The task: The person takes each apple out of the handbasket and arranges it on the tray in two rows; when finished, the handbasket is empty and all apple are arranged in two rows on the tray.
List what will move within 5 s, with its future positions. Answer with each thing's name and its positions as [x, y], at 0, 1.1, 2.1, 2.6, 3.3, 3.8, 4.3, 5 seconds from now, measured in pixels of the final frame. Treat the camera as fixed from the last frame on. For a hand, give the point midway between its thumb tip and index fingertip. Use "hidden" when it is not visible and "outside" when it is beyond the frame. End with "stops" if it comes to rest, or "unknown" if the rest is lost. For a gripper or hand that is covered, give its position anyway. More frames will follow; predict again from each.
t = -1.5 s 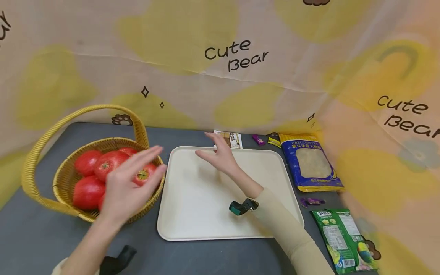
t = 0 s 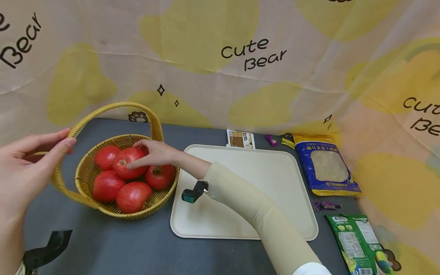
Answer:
red tomato-like apple: [130, 163] [158, 152] [200, 157] [200, 162] [201, 156] stops
right hand: [128, 156] [156, 148] [194, 160] [195, 161] [189, 150] [153, 170] [152, 176] [152, 174]

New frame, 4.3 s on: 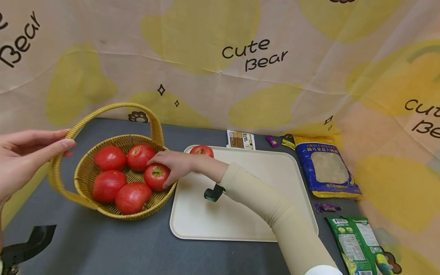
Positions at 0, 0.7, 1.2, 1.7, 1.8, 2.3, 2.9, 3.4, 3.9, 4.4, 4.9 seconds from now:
red tomato-like apple: [157, 176] [156, 174] [184, 154] [234, 152] [237, 155] [240, 159] stops
right hand: [151, 177] [151, 174] [181, 154] [230, 150] [233, 153] [236, 158] [232, 153] [186, 152] [137, 184] [129, 197] [135, 191]

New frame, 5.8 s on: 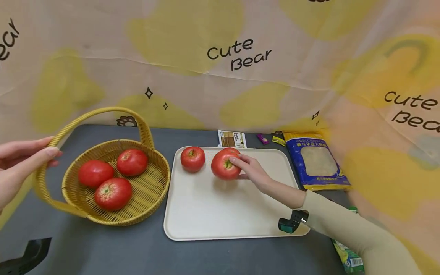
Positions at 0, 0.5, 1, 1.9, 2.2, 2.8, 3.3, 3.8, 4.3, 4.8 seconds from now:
red tomato-like apple: [227, 163] [260, 160] stops
red tomato-like apple: [113, 194] [113, 194] [113, 194] [113, 194] [113, 194] [113, 194] [105, 193] [107, 192] [113, 193] [148, 180]
right hand: [227, 158] [263, 155] [263, 156] [250, 145] [216, 151] [144, 172] [109, 189] [110, 193] [116, 194] [149, 179]

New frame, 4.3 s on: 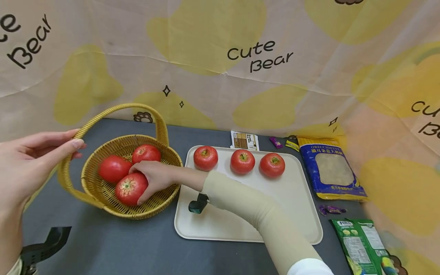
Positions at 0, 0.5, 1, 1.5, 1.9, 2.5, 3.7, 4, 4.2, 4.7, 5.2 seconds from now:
red tomato-like apple: [132, 189] [167, 177] [210, 197] [204, 205] stops
red tomato-like apple: [146, 156] [146, 156] [146, 156] [146, 156] [146, 156] [146, 156] [145, 157] [143, 159] [142, 160] [144, 161] [166, 162]
right hand: [130, 188] [164, 176] [203, 196] [196, 206] [202, 203] [202, 204] [139, 158] [133, 159] [134, 161] [137, 163] [160, 161]

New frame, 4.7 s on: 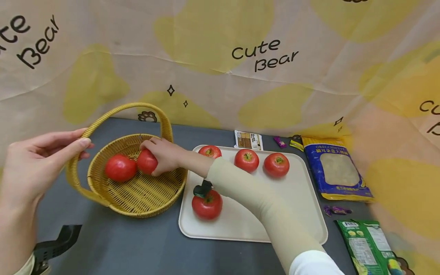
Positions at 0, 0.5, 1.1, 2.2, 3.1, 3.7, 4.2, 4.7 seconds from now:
red tomato-like apple: [148, 160] [171, 161] [232, 174] [250, 200] [251, 203] stops
right hand: [142, 162] [165, 160] [229, 167] [246, 199] [247, 199] [210, 171] [156, 161] [121, 158]

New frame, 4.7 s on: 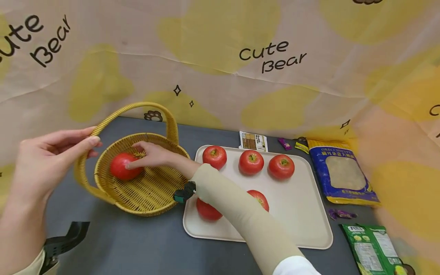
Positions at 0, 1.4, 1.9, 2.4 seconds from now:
red tomato-like apple: [126, 167] [184, 175] [254, 179] [295, 197]
right hand: [127, 157] [177, 171] [247, 175] [286, 196]

